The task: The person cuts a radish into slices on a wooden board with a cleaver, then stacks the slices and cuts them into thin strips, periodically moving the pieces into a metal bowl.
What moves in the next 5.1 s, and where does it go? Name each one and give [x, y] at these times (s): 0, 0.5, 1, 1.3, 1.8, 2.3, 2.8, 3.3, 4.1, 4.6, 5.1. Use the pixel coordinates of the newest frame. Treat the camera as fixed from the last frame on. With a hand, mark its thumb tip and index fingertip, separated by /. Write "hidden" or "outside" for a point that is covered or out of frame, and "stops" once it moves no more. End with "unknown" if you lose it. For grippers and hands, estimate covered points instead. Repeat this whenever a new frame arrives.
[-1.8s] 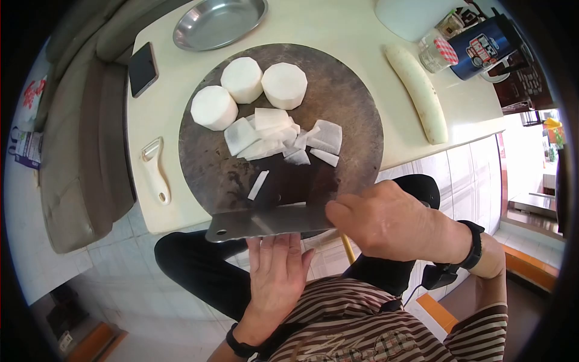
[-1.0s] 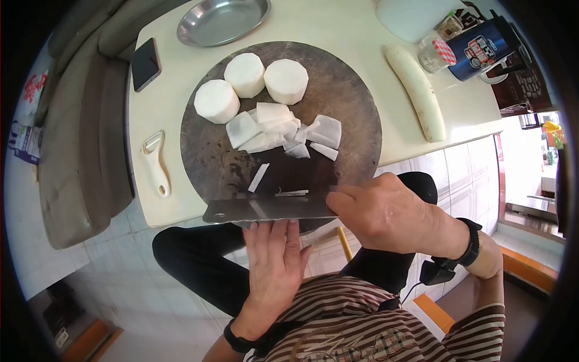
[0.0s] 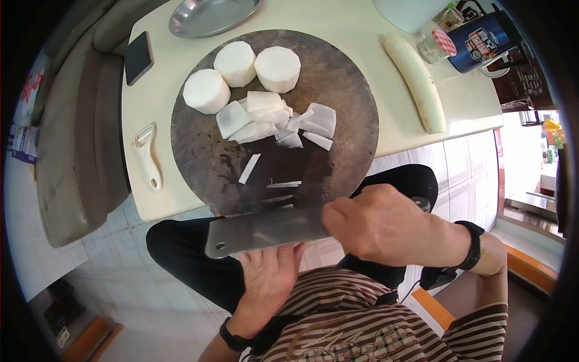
steel cleaver: [273, 228] [280, 229] [272, 218] [293, 184] [331, 229] [326, 215] [335, 196] [307, 223] [264, 214] [271, 223] [263, 220]
long narrow radish slice: [249, 168] [249, 168] [249, 168] [249, 168] [228, 169] [234, 201] [283, 203] [280, 205] [290, 197] hidden hidden
left hand: [301, 246]/[287, 232] [297, 247]/[286, 231] [293, 247]/[283, 226] [246, 197]/[243, 177] [218, 184]/[220, 164] [219, 214]/[222, 203] [273, 227]/[280, 208] [273, 233]/[278, 222] [275, 238]/[280, 221] [273, 238]/[280, 219] [281, 234]/[280, 225]
right hand: [350, 234]/[346, 223] [360, 232]/[360, 221] [352, 225]/[349, 216] [369, 214]/[368, 204] [409, 236]/[411, 233] [405, 229]/[408, 227] [404, 218]/[411, 215] [390, 239]/[389, 231] [341, 227]/[340, 217] [350, 235]/[350, 224] [350, 233]/[347, 222]

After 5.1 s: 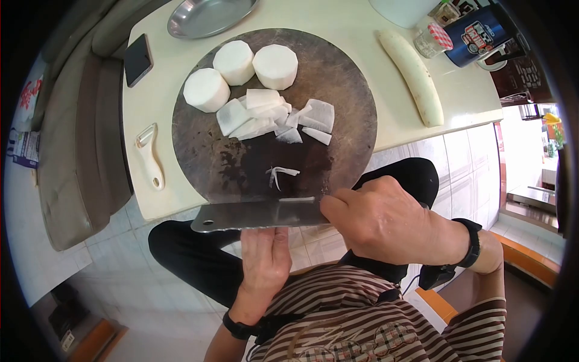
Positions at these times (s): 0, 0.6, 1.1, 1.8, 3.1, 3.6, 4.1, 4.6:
steel cleaver: [264, 214] [245, 211] [267, 214] [254, 201] [404, 138] [406, 141] [415, 142] [421, 142]
bunch of thin radish strips: [281, 173] [281, 173] [281, 173] [281, 173] [292, 175] [322, 202] [341, 229] [341, 229]
left hand: [282, 229]/[281, 220] [281, 232]/[282, 214] [272, 232]/[281, 213] [274, 232]/[281, 210] [276, 192]/[290, 171] [313, 232]/[326, 212] [312, 224]/[326, 202] [311, 235]/[322, 215]
right hand: [350, 226]/[348, 215] [328, 217]/[322, 211] [345, 222]/[343, 215] [333, 217]/[330, 208] [418, 188]/[410, 194] [419, 191]/[407, 192] [426, 190]/[412, 191] [428, 193]/[415, 195]

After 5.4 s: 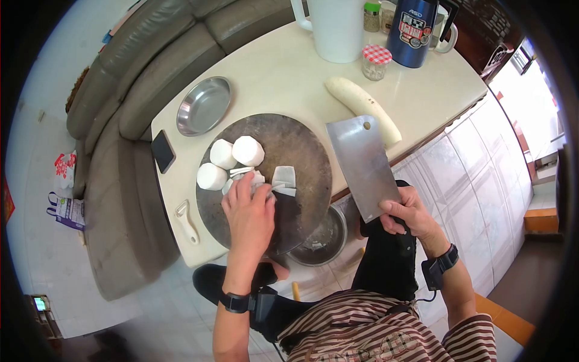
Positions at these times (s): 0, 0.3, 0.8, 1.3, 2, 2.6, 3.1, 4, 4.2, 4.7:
steel cleaver: [364, 167] [361, 168] [312, 212] [276, 245] [300, 248] [283, 252] [276, 249] [277, 249] [285, 247] [278, 251]
triangular radish slice: [268, 189] [273, 234] [259, 224] stops
small radish slice: hidden hidden hidden [255, 242] [259, 239] [265, 240] stops
left hand: [268, 200]/[268, 185] [266, 237]/[269, 227] [249, 242]/[252, 233] [257, 260]/[257, 247] [260, 260]/[256, 244] [265, 267]/[261, 260] stops
right hand: [384, 203]/[381, 212] [381, 204]/[379, 213] [353, 243]/[360, 241] [329, 261]/[317, 250] [353, 261]/[342, 250] [337, 263]/[322, 244] [329, 256]/[323, 244] [331, 252]/[326, 244] [341, 251]/[334, 242] [332, 252]/[327, 244]

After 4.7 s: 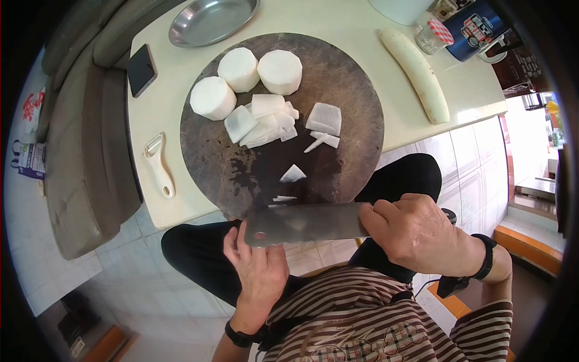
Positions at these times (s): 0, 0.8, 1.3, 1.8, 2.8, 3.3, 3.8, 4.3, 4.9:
steel cleaver: [308, 223] [318, 214] [317, 219] [318, 221] [369, 202] [338, 227] [334, 211] [323, 229] [304, 227]
triangular radish slice: [292, 175] [292, 175] [292, 175] [292, 175] [301, 175] [250, 174] [292, 210] [290, 208] [292, 205]
bunch of short radish strips: [284, 198] [284, 198] [284, 198] [284, 198] [284, 198] [284, 198] [294, 190] stops
left hand: [271, 242]/[276, 229] [283, 238]/[280, 217] [286, 238]/[280, 217] [284, 236]/[280, 216] [291, 179]/[290, 161] [236, 187]/[235, 176] [286, 231]/[290, 215] [285, 239]/[286, 228] [282, 239]/[290, 223]
right hand: [383, 233]/[384, 223] [393, 235]/[394, 228] [392, 241]/[393, 233] [392, 250]/[391, 242] [415, 242]/[419, 236] [405, 255]/[408, 248] [401, 243]/[403, 236] [395, 251]/[398, 242] [379, 251]/[382, 239]

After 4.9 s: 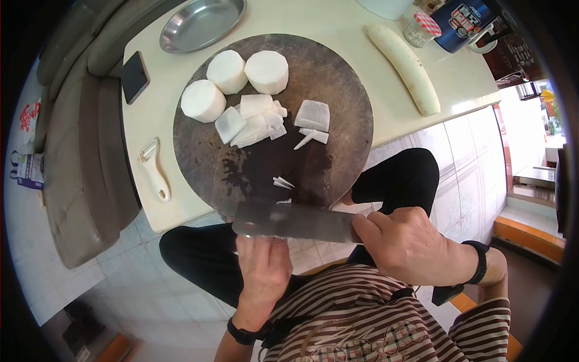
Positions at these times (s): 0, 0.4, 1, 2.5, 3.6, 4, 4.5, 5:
steel cleaver: [297, 223] [286, 227] [287, 223] [260, 223] [270, 225] [254, 223] [266, 217] [275, 215]
right hand: [374, 244]/[375, 232] [363, 246]/[362, 235] [367, 249]/[367, 238] [342, 244]/[342, 236] [348, 249]/[350, 240] [333, 244]/[332, 236] [348, 243]/[347, 234] [353, 242]/[350, 232]

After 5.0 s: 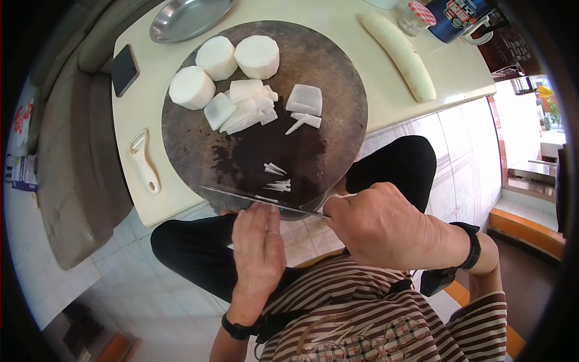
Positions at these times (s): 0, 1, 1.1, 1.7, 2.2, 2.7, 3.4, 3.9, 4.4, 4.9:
steel cleaver: [267, 203] [274, 163] [275, 168] [294, 226] [342, 164] [353, 170] [356, 180] [407, 143] [401, 147] [408, 152]
bunch of short radish strips: [277, 179] [277, 179] [275, 179] [292, 189] [300, 194] [300, 194] [300, 194] [300, 194] [300, 194] hidden
left hand: [271, 228]/[274, 210] [272, 227]/[264, 200] [274, 228]/[267, 201] [246, 247]/[240, 232] [239, 217]/[235, 198] [302, 225]/[310, 205] [317, 223]/[316, 215] [295, 228]/[319, 199] [296, 232]/[316, 211] [308, 138]/[311, 115]
right hand: [350, 231]/[346, 220] [354, 193]/[353, 185] [354, 193]/[354, 185] [375, 213]/[374, 207] [396, 207]/[400, 208] [403, 209]/[405, 214] [405, 233]/[401, 236] [423, 186]/[425, 206] [420, 192]/[416, 205] [426, 195]/[423, 209]

